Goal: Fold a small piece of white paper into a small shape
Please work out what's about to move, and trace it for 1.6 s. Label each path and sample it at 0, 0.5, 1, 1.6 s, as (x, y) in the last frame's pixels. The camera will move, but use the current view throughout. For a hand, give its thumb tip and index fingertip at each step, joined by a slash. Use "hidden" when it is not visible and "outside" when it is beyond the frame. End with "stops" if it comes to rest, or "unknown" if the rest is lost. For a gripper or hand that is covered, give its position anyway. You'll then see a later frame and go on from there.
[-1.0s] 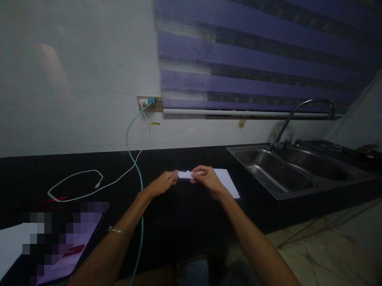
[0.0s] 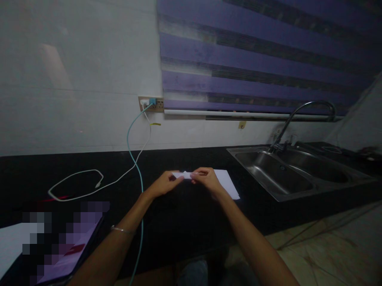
right hand: (192, 175)/(191, 175) (189, 175)/(187, 171) (188, 177)/(186, 174) (189, 181)/(185, 180)

